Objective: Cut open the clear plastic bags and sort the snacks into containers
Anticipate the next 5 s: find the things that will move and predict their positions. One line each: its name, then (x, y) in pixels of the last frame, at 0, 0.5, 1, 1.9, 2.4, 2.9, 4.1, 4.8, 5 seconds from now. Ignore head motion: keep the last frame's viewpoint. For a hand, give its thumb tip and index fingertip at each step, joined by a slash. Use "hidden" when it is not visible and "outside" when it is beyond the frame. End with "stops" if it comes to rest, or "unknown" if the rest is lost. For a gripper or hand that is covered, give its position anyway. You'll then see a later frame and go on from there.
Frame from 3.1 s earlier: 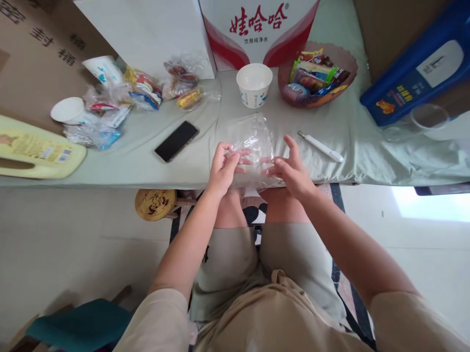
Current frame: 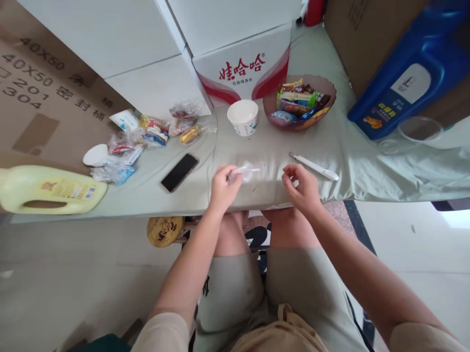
clear plastic wrap: (195, 133) (195, 133) (195, 133) (195, 133) (195, 133) hidden (251, 182) (244, 157) (237, 148)
yellow snack packet: (189, 134) (189, 134) (189, 134) (189, 134) (189, 134) hidden (253, 178) (241, 151) (232, 145)
white utility knife: (315, 167) (315, 167) (315, 167) (315, 167) (315, 167) (315, 167) (315, 167) (300, 161) (256, 149)
left hand: (242, 173)/(240, 174) (244, 117)/(241, 114) (239, 114)/(244, 113) (252, 123)/(252, 119) (195, 121)/(192, 114) unknown
right hand: (282, 179)/(281, 175) (276, 176)/(274, 179) (276, 177)/(275, 180) (274, 176)/(274, 182) (274, 179)/(275, 184) (274, 180)/(275, 184) (265, 193)/(251, 186) (297, 165)/(295, 170) (257, 157)/(258, 167)

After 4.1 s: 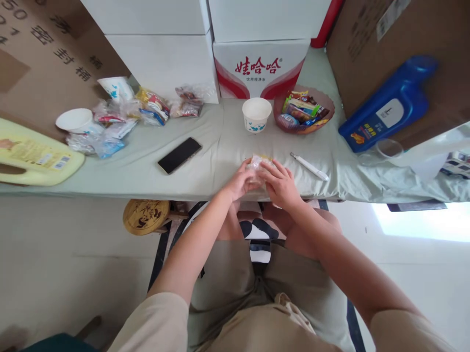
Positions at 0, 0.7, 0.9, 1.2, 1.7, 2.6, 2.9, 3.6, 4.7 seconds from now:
clear plastic wrap: (256, 170) (253, 146) (246, 137) (212, 122) (259, 149) (253, 155) (251, 151) (244, 176) (263, 173)
yellow snack packet: (259, 166) (252, 139) (243, 132) (206, 117) (260, 149) (258, 155) (259, 151) (249, 166) (290, 102)
white utility knife: (311, 167) (301, 158) (266, 141) (260, 157) (283, 148) stops
left hand: (256, 168)/(256, 156) (258, 152)/(248, 139) (252, 150)/(244, 136) (225, 134)/(216, 123) (261, 154)/(251, 138) (234, 157)/(232, 147) (236, 160)/(237, 161) (239, 167)/(235, 167) (237, 147)/(236, 151)
right hand: (268, 181)/(255, 174) (299, 160)/(294, 165) (267, 147)/(264, 157) (263, 159)/(260, 165) (282, 151)/(277, 144) (286, 156)/(281, 144) (276, 161)/(272, 161) (259, 175)/(247, 162) (289, 99)/(299, 101)

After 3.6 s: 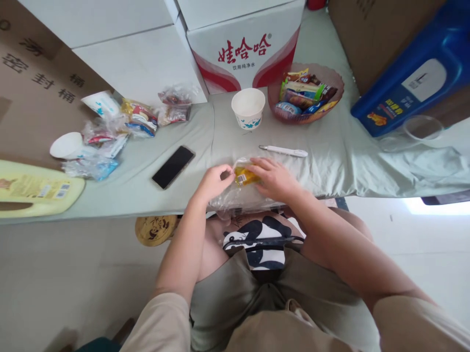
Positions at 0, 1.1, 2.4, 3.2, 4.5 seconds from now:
clear plastic wrap: (242, 186) (264, 181) (242, 176) (255, 175) (247, 185)
yellow snack packet: (246, 175) (288, 91) (291, 99) stops
left hand: (236, 176)/(232, 176) (231, 153)/(230, 158) (235, 192)/(244, 187) (233, 204)/(234, 172) (220, 177)/(224, 163)
right hand: (259, 181)/(245, 169) (285, 87)/(299, 87) (259, 209)/(250, 189) (285, 156)/(292, 143) (263, 198)/(256, 170)

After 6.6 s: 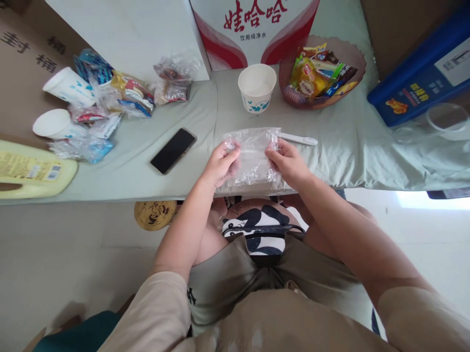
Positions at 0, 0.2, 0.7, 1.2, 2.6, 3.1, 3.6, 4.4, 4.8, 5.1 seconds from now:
clear plastic wrap: (252, 156) (250, 151) (251, 159) (254, 158) (239, 82) hidden hidden hidden hidden hidden
clear plastic wrap: (175, 68) (175, 68) (175, 68) (175, 68) (175, 68) (175, 68) (175, 68) (174, 79) (255, 145) (255, 147)
brown snack packets: (170, 70) (170, 70) (170, 70) (170, 70) (170, 70) (170, 70) (170, 70) (175, 85) (253, 147) (253, 149)
left hand: (244, 149)/(239, 148) (236, 143)/(230, 144) (240, 151)/(238, 143) (240, 156)/(236, 155) (239, 96)/(237, 94) (262, 82)/(261, 76) (163, 84)/(158, 79) (171, 79)/(167, 86) (249, 160)/(243, 159) (247, 166)/(249, 163)
right hand: (261, 149)/(270, 152) (270, 139)/(280, 143) (255, 157)/(261, 157) (269, 150)/(275, 148) (273, 148)/(277, 151) (277, 142)/(280, 145) (265, 155)/(268, 158) (238, 166)/(241, 168) (259, 140)/(261, 127) (259, 140)/(258, 135)

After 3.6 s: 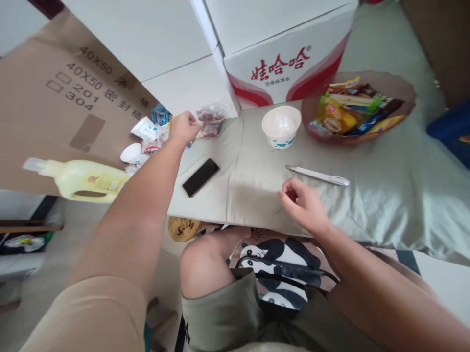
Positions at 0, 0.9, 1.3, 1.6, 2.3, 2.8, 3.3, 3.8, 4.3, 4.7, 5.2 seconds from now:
clear plastic wrap: (211, 114) (208, 121) (273, 180) (273, 182) (261, 189) (265, 195) (267, 197) (262, 201) (269, 172) (258, 165) (261, 168)
brown snack packets: (209, 116) (208, 125) (271, 181) (270, 183) (263, 191) (267, 196) (268, 197) (263, 200) (271, 173) (259, 166) (261, 169)
white utility knife: (319, 176) (319, 176) (319, 176) (319, 176) (319, 176) (319, 176) (319, 176) (319, 176) (319, 176) (319, 176) (291, 174)
left hand: (199, 126)/(196, 123) (205, 122)/(202, 128) (265, 195)/(259, 193) (263, 201)/(265, 198) (267, 189)/(258, 178) (268, 184)/(263, 183) (266, 192)/(261, 189) (265, 199)/(259, 193) (260, 180)/(259, 168) (264, 173)/(247, 156) (267, 180)/(253, 160)
right hand: (280, 194)/(284, 197) (253, 201)/(256, 202) (278, 175)/(282, 161) (278, 175)/(277, 169) (263, 189)/(261, 181) (264, 190)/(265, 184) (270, 190)/(270, 174) (264, 198)/(268, 193) (272, 182)/(282, 171) (283, 178)/(288, 169) (295, 176)/(294, 185)

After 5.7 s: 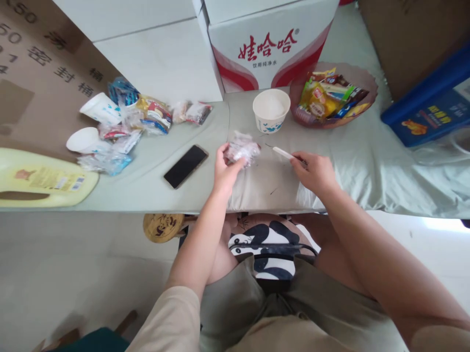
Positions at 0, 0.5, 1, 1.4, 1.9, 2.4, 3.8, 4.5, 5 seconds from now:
clear plastic wrap: (242, 149) (267, 168) (262, 168) (273, 171) (273, 180) (284, 171) (278, 170) (254, 177) (247, 173)
brown snack packets: (240, 151) (265, 167) (267, 169) (273, 169) (274, 171) (273, 170) (350, 73) (360, 79) (360, 79)
white utility knife: (287, 155) (302, 151) (304, 159) stops
left hand: (245, 159)/(234, 143) (251, 158)/(247, 152) (230, 158)/(225, 149) (259, 184)/(261, 174) (251, 173)/(255, 173) (262, 170)/(259, 175) (263, 149)/(261, 156) (242, 167)/(228, 149) (225, 165)/(221, 154)
right hand: (291, 161)/(287, 162) (306, 152)/(303, 144) (295, 168)/(289, 170) (289, 172)/(283, 157) (290, 184)/(292, 189) (273, 190)/(275, 164) (352, 77)/(360, 65) (276, 185)/(269, 176) (277, 193)/(270, 191)

